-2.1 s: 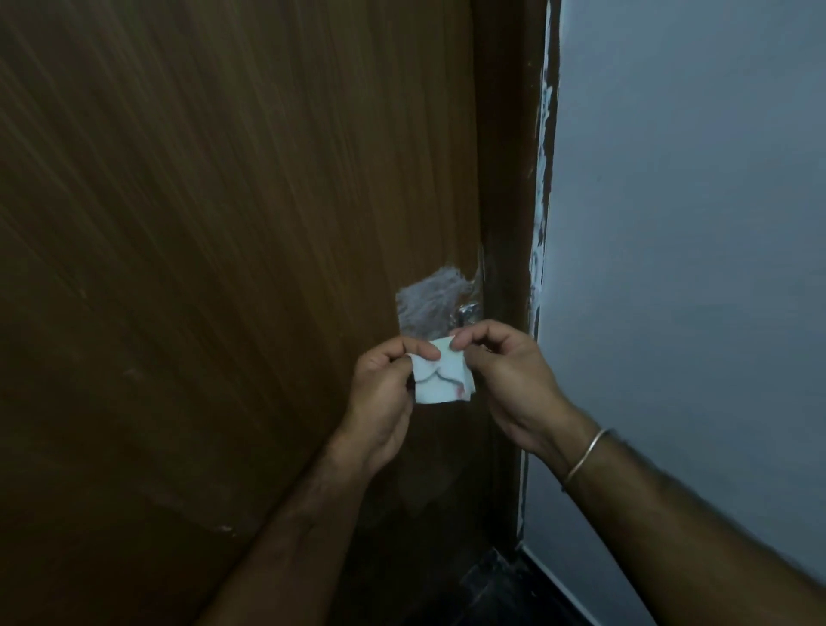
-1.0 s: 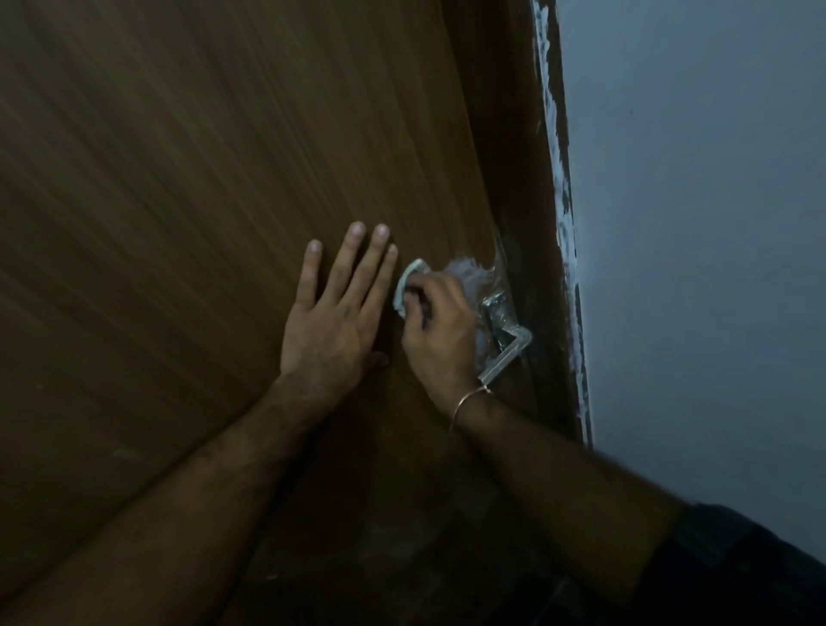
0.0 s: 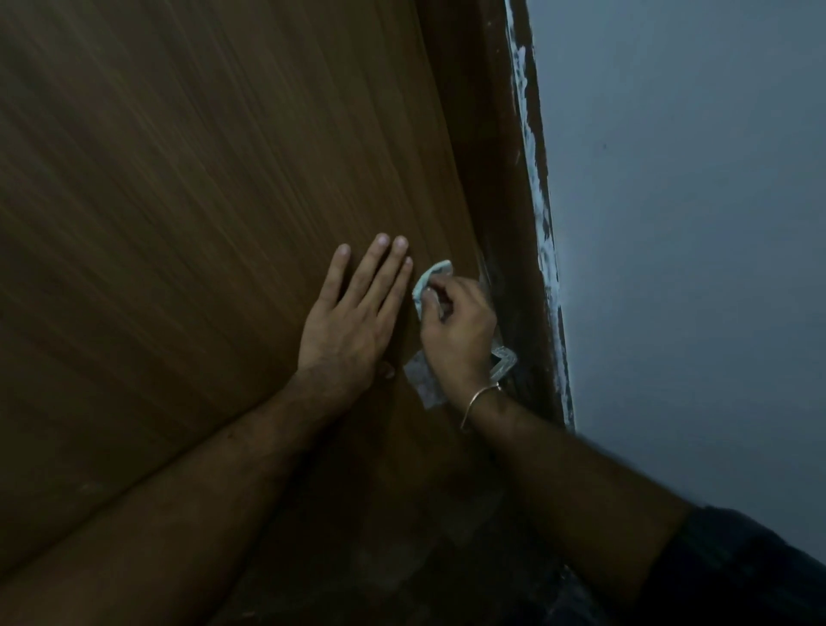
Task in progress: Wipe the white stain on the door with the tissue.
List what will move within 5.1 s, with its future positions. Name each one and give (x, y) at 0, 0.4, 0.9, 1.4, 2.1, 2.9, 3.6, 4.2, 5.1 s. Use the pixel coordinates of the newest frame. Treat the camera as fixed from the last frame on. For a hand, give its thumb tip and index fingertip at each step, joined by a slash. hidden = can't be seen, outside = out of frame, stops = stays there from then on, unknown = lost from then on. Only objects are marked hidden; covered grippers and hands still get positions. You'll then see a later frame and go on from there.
white folded tissue: (430, 283) (459, 276) (477, 293) (468, 294) (431, 306) (423, 385) (421, 384) (442, 406) (440, 411)
left hand: (395, 360)/(400, 250) (407, 351)/(418, 242) (412, 312)/(420, 246) (414, 316)/(421, 244) (402, 352)/(414, 277) (388, 371)/(403, 297) (411, 360)/(402, 301) (412, 382)/(407, 331) (417, 387)/(403, 342)
right hand: (430, 291)/(429, 278) (462, 280)/(457, 271) (472, 305)/(478, 284) (473, 304)/(466, 292) (442, 317)/(430, 308) (436, 387)/(424, 381) (389, 424)/(416, 381) (426, 454)/(437, 409) (432, 455)/(440, 410)

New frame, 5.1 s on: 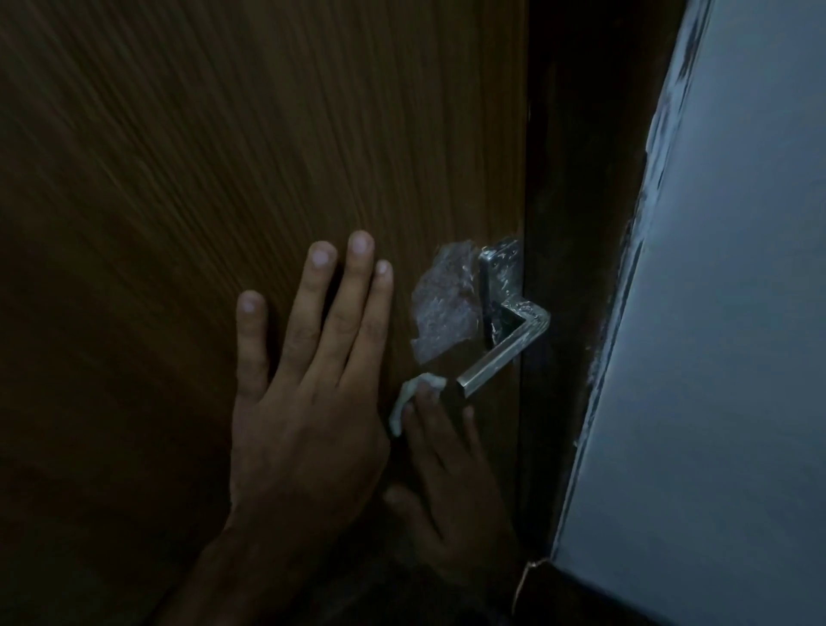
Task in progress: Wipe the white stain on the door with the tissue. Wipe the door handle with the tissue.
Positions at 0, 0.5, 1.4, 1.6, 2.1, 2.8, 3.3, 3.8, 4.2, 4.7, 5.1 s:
white folded tissue: (413, 394) (419, 385) (418, 338) (426, 298) (427, 279) (426, 328) (439, 351) (451, 381) (522, 335) (515, 334) (484, 455)
left hand: (380, 344)/(365, 255) (386, 381)/(365, 295) (408, 375)/(373, 287) (418, 369)/(381, 280) (412, 367)/(380, 282) (421, 389)/(389, 301) (422, 399)/(387, 304) (419, 401)/(384, 306) (471, 397)/(474, 362) (415, 350)/(458, 371) (403, 336)/(464, 377)
right hand: (390, 463)/(413, 392) (379, 461)/(413, 393) (392, 416)/(413, 347) (398, 389)/(416, 321) (392, 373)/(416, 306) (402, 419)/(422, 344) (410, 431)/(438, 354) (445, 398)/(452, 370) (523, 366)/(514, 339) (522, 353)/(511, 333) (500, 458)/(478, 450)

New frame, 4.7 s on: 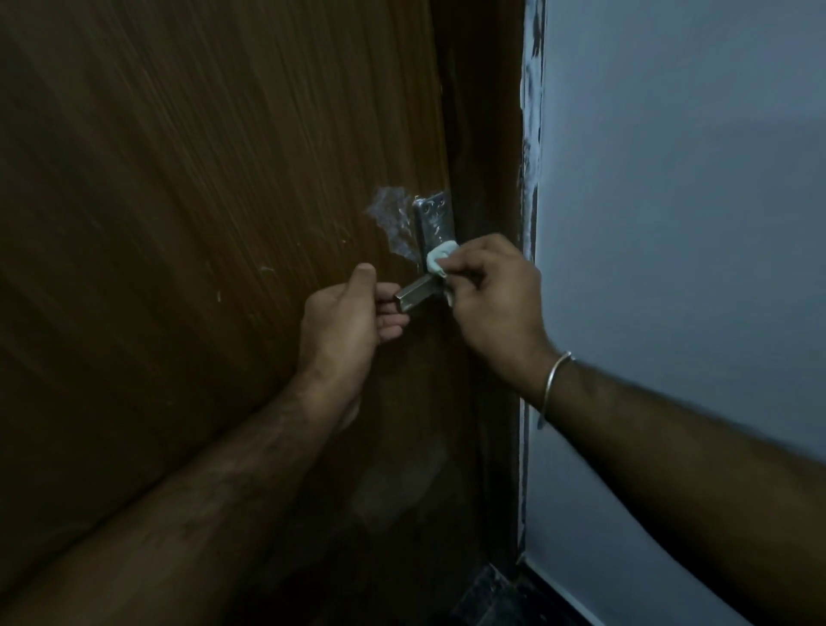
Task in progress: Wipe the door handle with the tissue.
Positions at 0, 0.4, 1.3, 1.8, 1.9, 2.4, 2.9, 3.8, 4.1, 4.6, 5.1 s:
white folded tissue: (441, 258) (423, 365) (462, 244) (481, 298) (501, 259) (363, 382) (466, 369) (437, 316) (460, 302) (437, 262) (419, 226)
left hand: (359, 267)/(396, 289) (347, 250)/(401, 290) (424, 286)/(431, 281) (399, 303)/(413, 270) (388, 308)/(400, 273) (346, 333)/(365, 299) (416, 380)/(408, 357) (384, 367)/(395, 340) (403, 325)/(401, 292) (421, 291)/(425, 277) (419, 291)/(424, 299)
right hand: (448, 273)/(438, 258) (436, 366)/(418, 362) (476, 252)/(462, 240) (491, 293)/(485, 273) (503, 269)/(499, 247) (386, 379)/(362, 373) (469, 365)/(466, 353) (420, 327)/(432, 292) (446, 296)/(452, 283) (464, 265)/(443, 253) (428, 232)/(415, 218)

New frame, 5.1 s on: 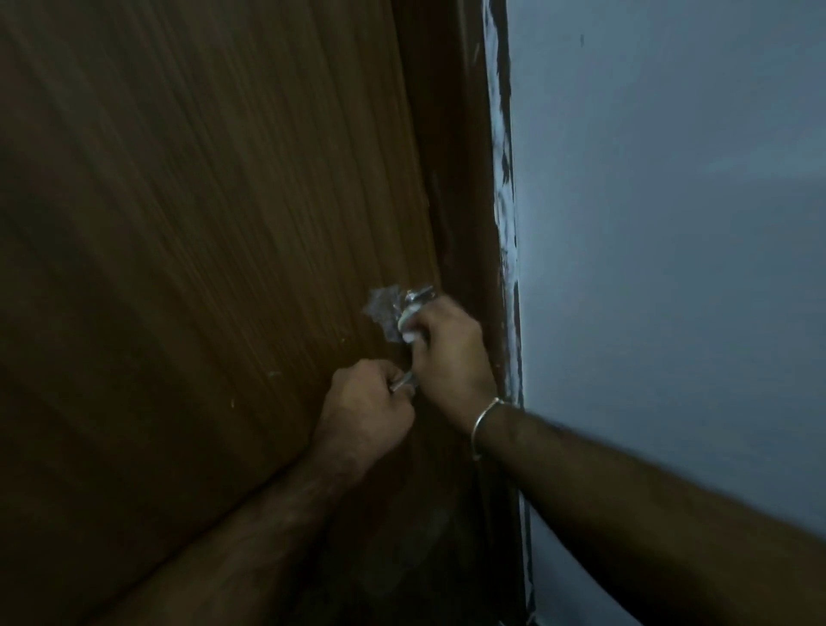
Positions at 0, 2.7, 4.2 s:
white folded tissue: (410, 321) (403, 357) (433, 366)
left hand: (411, 382)/(415, 389) (349, 592)/(346, 583) (429, 381)/(428, 361)
right hand: (418, 326)/(406, 315) (364, 401)/(399, 351) (449, 377)/(444, 354)

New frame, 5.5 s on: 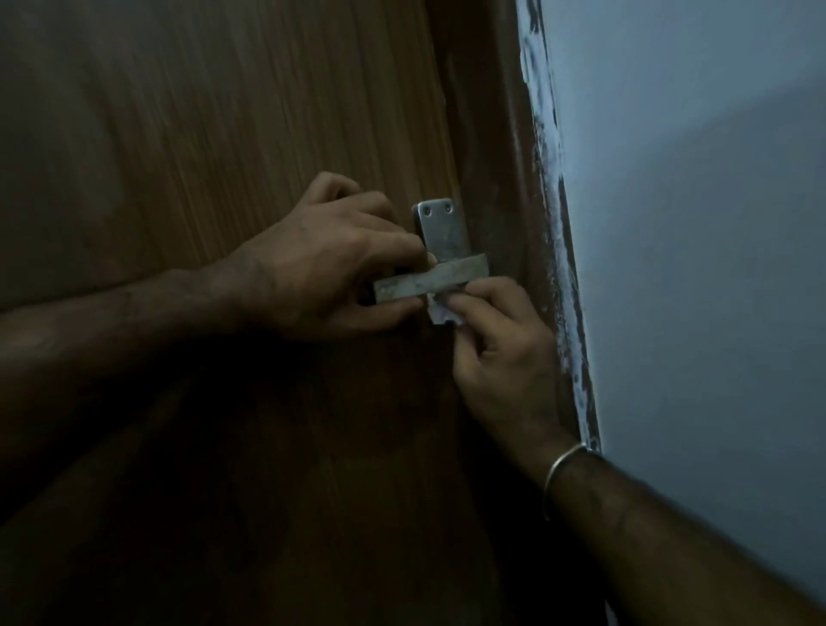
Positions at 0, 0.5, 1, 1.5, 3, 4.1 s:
white folded tissue: (443, 311) (431, 318) (442, 309) (472, 319) (437, 292) (428, 284)
left hand: (423, 302)/(430, 275) (422, 309)/(432, 273) (421, 301)/(431, 265) (417, 294)/(428, 270) (324, 307)/(387, 256) (359, 330)/(386, 268)
right hand: (464, 325)/(449, 298) (453, 332)/(439, 297) (461, 330)/(446, 306) (489, 311)/(477, 298) (485, 314)/(460, 280) (436, 304)/(412, 282)

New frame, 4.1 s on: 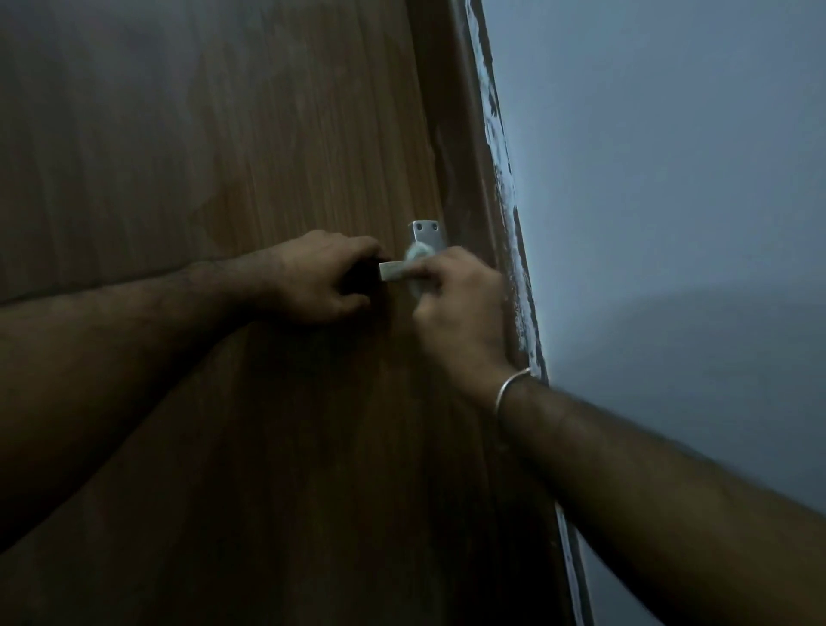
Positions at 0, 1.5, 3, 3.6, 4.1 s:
white folded tissue: (419, 262) (396, 267) (417, 209) (445, 233) (427, 355)
left hand: (366, 299)/(388, 259) (368, 242)/(396, 251) (404, 252)/(411, 264) (403, 256)/(412, 267) (407, 254)/(415, 255)
right hand: (425, 276)/(408, 261) (411, 286)/(397, 267) (422, 217)/(419, 206) (453, 233)/(438, 243) (419, 365)/(417, 351)

